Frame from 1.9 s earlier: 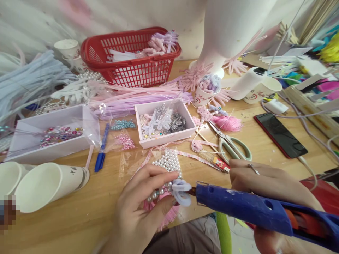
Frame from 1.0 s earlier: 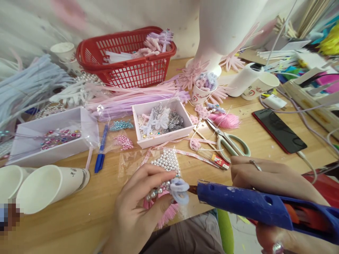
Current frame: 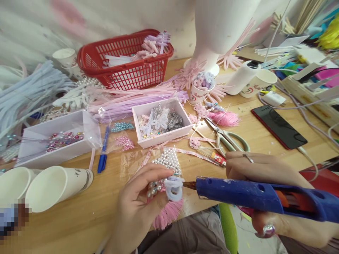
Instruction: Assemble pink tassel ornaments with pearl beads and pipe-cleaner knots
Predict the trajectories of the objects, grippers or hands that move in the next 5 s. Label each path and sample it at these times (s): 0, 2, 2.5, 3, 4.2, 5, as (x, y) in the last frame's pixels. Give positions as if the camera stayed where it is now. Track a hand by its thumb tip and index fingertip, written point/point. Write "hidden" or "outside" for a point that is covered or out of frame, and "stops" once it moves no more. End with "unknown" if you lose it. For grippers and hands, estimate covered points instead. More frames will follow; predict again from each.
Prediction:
pink tassel ornament with pearls and lavender knot: (167, 195) (165, 184) (157, 187) (162, 190) (167, 199) (170, 202)
blue hot glue gun: (266, 198) hidden (282, 137) (273, 142) stops
left hand: (172, 188)/(173, 175) (168, 181)/(171, 170) (168, 174)/(163, 159) (169, 181)/(171, 171) (182, 198)/(182, 184) (183, 209)/(184, 199)

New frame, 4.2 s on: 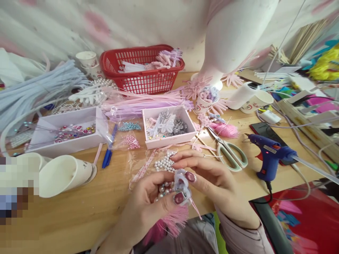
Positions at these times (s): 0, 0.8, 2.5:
left hand: (189, 193)/(186, 184) (185, 207)/(187, 198) (187, 204)/(192, 185)
right hand: (186, 174)/(175, 172) (186, 182)/(196, 197) unknown

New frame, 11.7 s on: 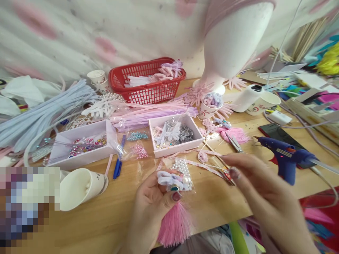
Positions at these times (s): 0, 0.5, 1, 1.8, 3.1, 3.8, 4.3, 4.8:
pink tassel ornament with pearls and lavender knot: (174, 201) (176, 198) (178, 200) (177, 213) (207, 210) (210, 217) (214, 187) (197, 236)
left hand: (187, 191)/(175, 176) (180, 183)/(176, 176) (175, 190)/(176, 177) (191, 188)/(187, 191) unknown
right hand: (227, 170)/(220, 161) (209, 163)/(206, 168) (202, 165)/(186, 169) (193, 180)/(194, 188) (218, 162)/(207, 151) unknown

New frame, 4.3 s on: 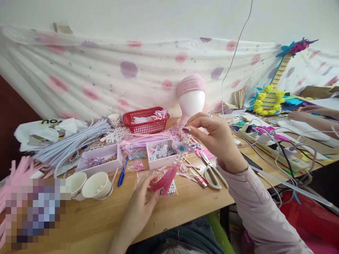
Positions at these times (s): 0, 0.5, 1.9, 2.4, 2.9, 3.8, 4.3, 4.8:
pink tassel ornament with pearls and lavender knot: (175, 164) (168, 188) (161, 184) (164, 182) (165, 181) (169, 188) (172, 187) (169, 189)
left hand: (158, 187)/(159, 177) (159, 176)/(156, 170) (159, 175)/(161, 182) unknown
right hand: (183, 127)/(187, 135) (154, 172)/(155, 175) (160, 171)/(160, 174) (165, 177)/(162, 178) (171, 171)/(168, 173) (171, 169)/(171, 175) (179, 170)/(174, 176) (173, 181)/(167, 181)

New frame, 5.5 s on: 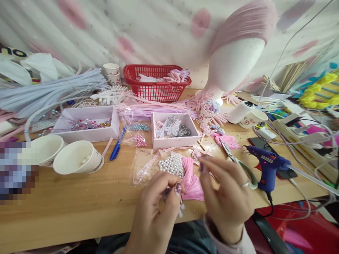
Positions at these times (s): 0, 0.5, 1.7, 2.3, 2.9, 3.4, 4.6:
pink tassel ornament with pearls and lavender knot: (183, 190) (181, 196) (193, 188) (188, 195) (180, 191) (189, 179) hidden
left hand: (176, 183)/(180, 196) (175, 186)/(180, 199) (205, 161)/(201, 173) (194, 167)/(192, 185) (181, 173)/(176, 194) (175, 177)/(182, 190) unknown
right hand: (205, 167)/(199, 163) (181, 185)/(179, 183) (208, 153)/(203, 160) (208, 159)/(200, 174) (187, 178)/(180, 182) (188, 175)/(181, 171) (262, 151)/(251, 144)

